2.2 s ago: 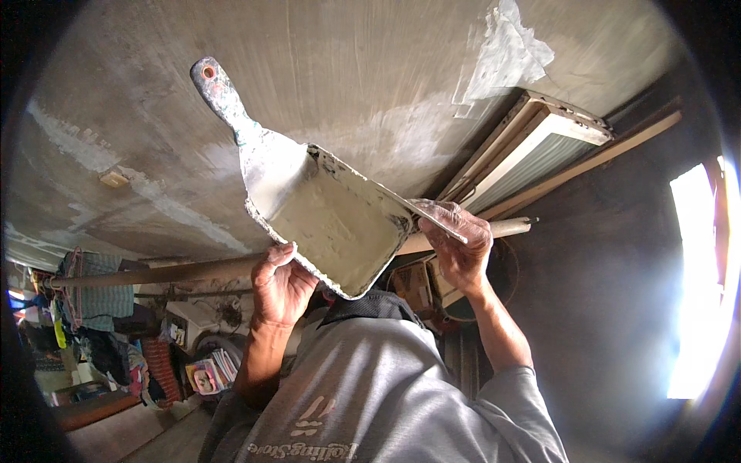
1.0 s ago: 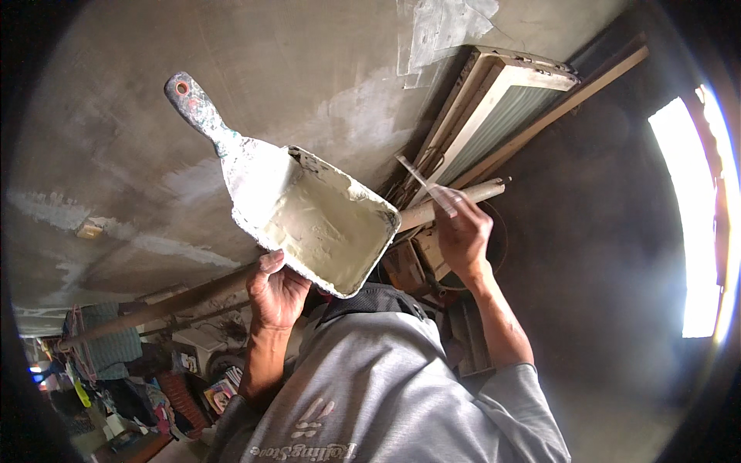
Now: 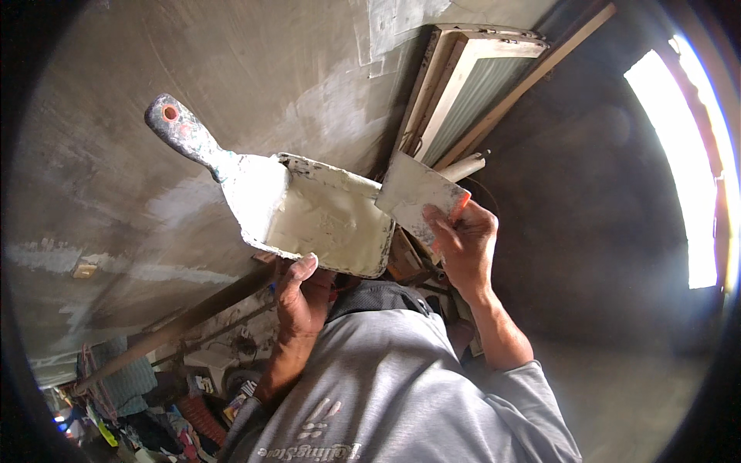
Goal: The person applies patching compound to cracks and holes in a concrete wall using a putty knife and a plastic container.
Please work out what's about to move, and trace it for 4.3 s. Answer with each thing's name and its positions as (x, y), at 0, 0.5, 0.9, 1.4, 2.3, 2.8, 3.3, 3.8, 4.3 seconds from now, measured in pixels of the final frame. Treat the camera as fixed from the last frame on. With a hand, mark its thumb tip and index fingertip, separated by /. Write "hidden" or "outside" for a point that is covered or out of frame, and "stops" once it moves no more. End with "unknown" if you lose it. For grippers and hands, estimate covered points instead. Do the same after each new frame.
rectangular plastic container of compound: (325, 216) (324, 218) (329, 215) (327, 215) (251, 233) (222, 257) (231, 252) stops
putty knife with paint-spattered handle: (228, 168) (243, 169) (256, 163) (262, 157) (156, 197) (130, 242) (138, 231) stops
flat scraper with orange grip: (421, 199) (385, 193) (382, 190) (375, 186) outside outside outside outside outside
left hand: (308, 262)/(303, 233) (316, 264)/(313, 245) (327, 266)/(320, 243) (332, 270)/(318, 239) (229, 288)/(227, 244) (204, 302)/(214, 273) (215, 299)/(222, 269) (212, 300)/(216, 269) (210, 307)/(209, 270)
right hand: (433, 213)/(428, 208) (391, 209)/(392, 213) (392, 210)/(391, 219) (383, 210)/(384, 213) outside outside outside (310, 8)/outside outside

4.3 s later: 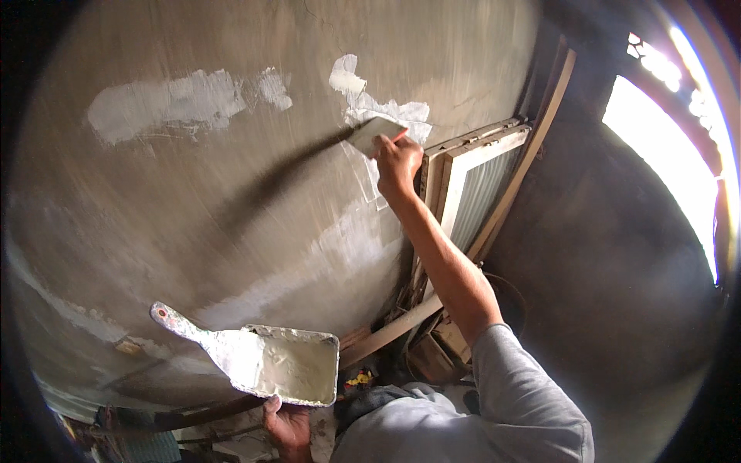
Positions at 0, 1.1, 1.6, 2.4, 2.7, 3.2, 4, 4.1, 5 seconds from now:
flat scraper with orange grip: (376, 138) (339, 137) (376, 139) (381, 82) (364, 120) (387, 158) (366, 85) (367, 76) (400, 194)
right hand: (379, 139)/(379, 146) (335, 165)/(337, 149) (380, 137)/(382, 144) (381, 80)/(386, 87) (356, 149)/(356, 126) (389, 163)/(389, 169) (363, 74)/(366, 87) (365, 64)/(368, 77) (407, 193)/(408, 195)

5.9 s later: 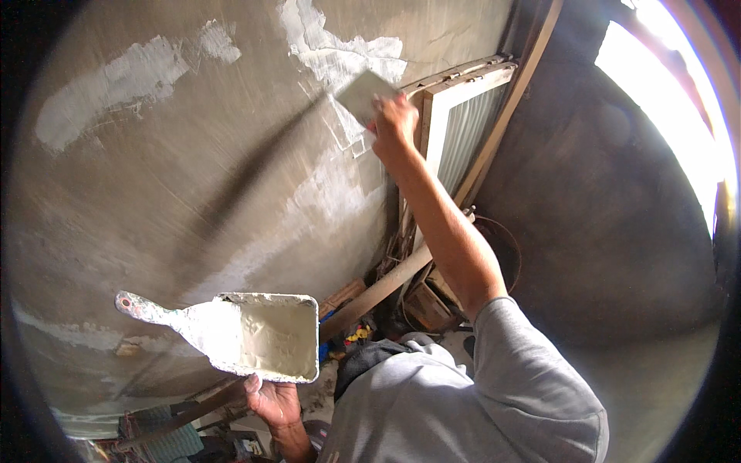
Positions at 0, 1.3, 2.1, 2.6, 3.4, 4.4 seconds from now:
flat scraper with orange grip: (368, 98) (340, 81) (373, 128) (358, 113) (362, 152) (342, 151)
right hand: (380, 101)/(387, 102) (348, 75)/(355, 73) (376, 126)/(377, 130) (363, 112)/(365, 121) (367, 150)/(369, 153) (344, 149)/(345, 153)

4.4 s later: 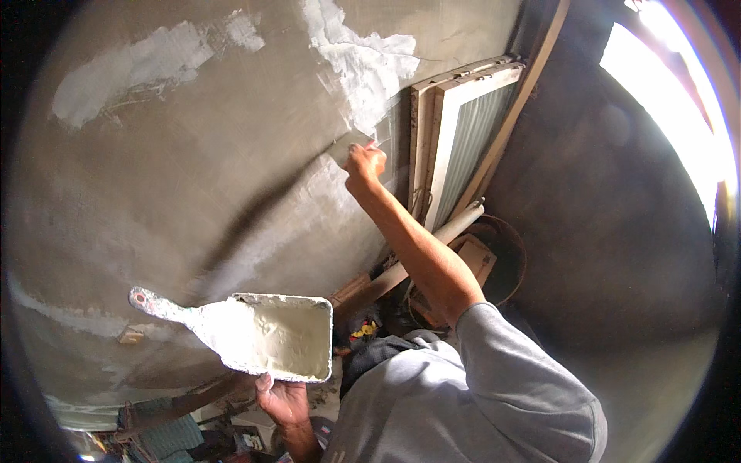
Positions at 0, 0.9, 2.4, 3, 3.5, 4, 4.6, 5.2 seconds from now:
flat scraper with orange grip: (351, 149) (394, 54) (433, 60) (359, 74) (439, 72) (403, 97) (307, 119) (336, 128)
right hand: (353, 147)/(354, 151) (409, 61)/(410, 70) (433, 64)/(434, 67) (378, 76)/(377, 85) (441, 77)/(442, 79) (401, 101)/(405, 103) (326, 129)/(328, 135) (344, 140)/(345, 146)

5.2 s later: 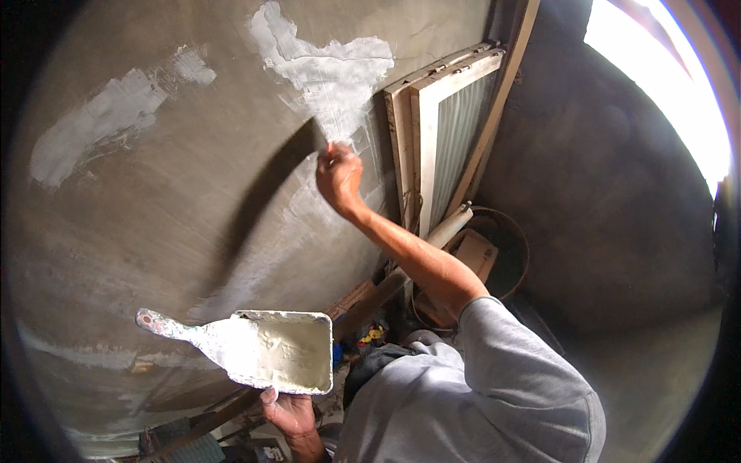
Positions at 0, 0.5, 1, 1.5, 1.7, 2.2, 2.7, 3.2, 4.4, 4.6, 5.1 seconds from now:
rectangular plastic container of compound: (284, 351) (288, 351) (287, 350) (295, 345) (294, 345) (302, 342) (296, 347) (295, 348) (293, 343) stops
putty knife with paint-spattered handle: (198, 336) (200, 335) (204, 337) (211, 332) (211, 331) (220, 322) (215, 337) (218, 340) (211, 330) stops
flat scraper with orange grip: (322, 139) (360, 150) (297, 202) (347, 239) (344, 248) (333, 234) (184, 78) (187, 89) outside (261, 1) outside
left hand: (269, 391)/(266, 360) (272, 393)/(267, 361) (275, 389)/(270, 357) (284, 386)/(279, 354) (283, 384)/(279, 355) (291, 380)/(288, 353) (285, 389)/(284, 356) (282, 380)/(278, 356) stops
right hand: (331, 150)/(334, 156) (361, 159)/(363, 156) (306, 199)/(307, 203) (365, 246)/(363, 241) (362, 250)/(371, 257) (352, 236)/(353, 240) (216, 82)/(205, 75) (203, 111)/(198, 98) outside (285, 29)/(272, 16) outside

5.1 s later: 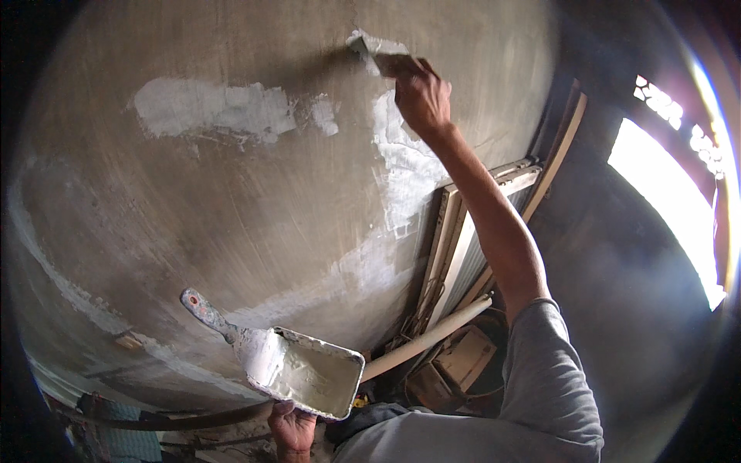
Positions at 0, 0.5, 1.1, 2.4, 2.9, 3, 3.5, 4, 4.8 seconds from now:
rectangular plastic container of compound: (308, 373) (308, 374) (307, 375) (311, 373) (317, 371) (318, 370) (325, 377) (334, 371) (354, 368)
putty knife with paint-spattered handle: (234, 336) (236, 336) (234, 334) (236, 332) (238, 330) (241, 327) (253, 327) (279, 325) (301, 320)
flat scraper with orange grip: (383, 58) (375, 46) (371, 116) (371, 96) (361, 77) (369, 140) (357, 350) (318, 385) (348, 385)
left hand: (288, 407)/(285, 377) (286, 407)/(285, 377) (273, 403)/(289, 381) (284, 405)/(285, 382) (304, 408)/(294, 383) (301, 407)/(301, 383) (311, 408)/(307, 382) (332, 407)/(328, 383) (350, 408)/(342, 384)
right hand: (405, 80)/(390, 76) (397, 67)/(382, 60) (371, 149)/(367, 132) (384, 120)/(372, 110) (380, 102)/(361, 96) (394, 150)/(377, 141) (375, 345)/(371, 333) (354, 392)/(340, 380) (373, 391)/(367, 387)

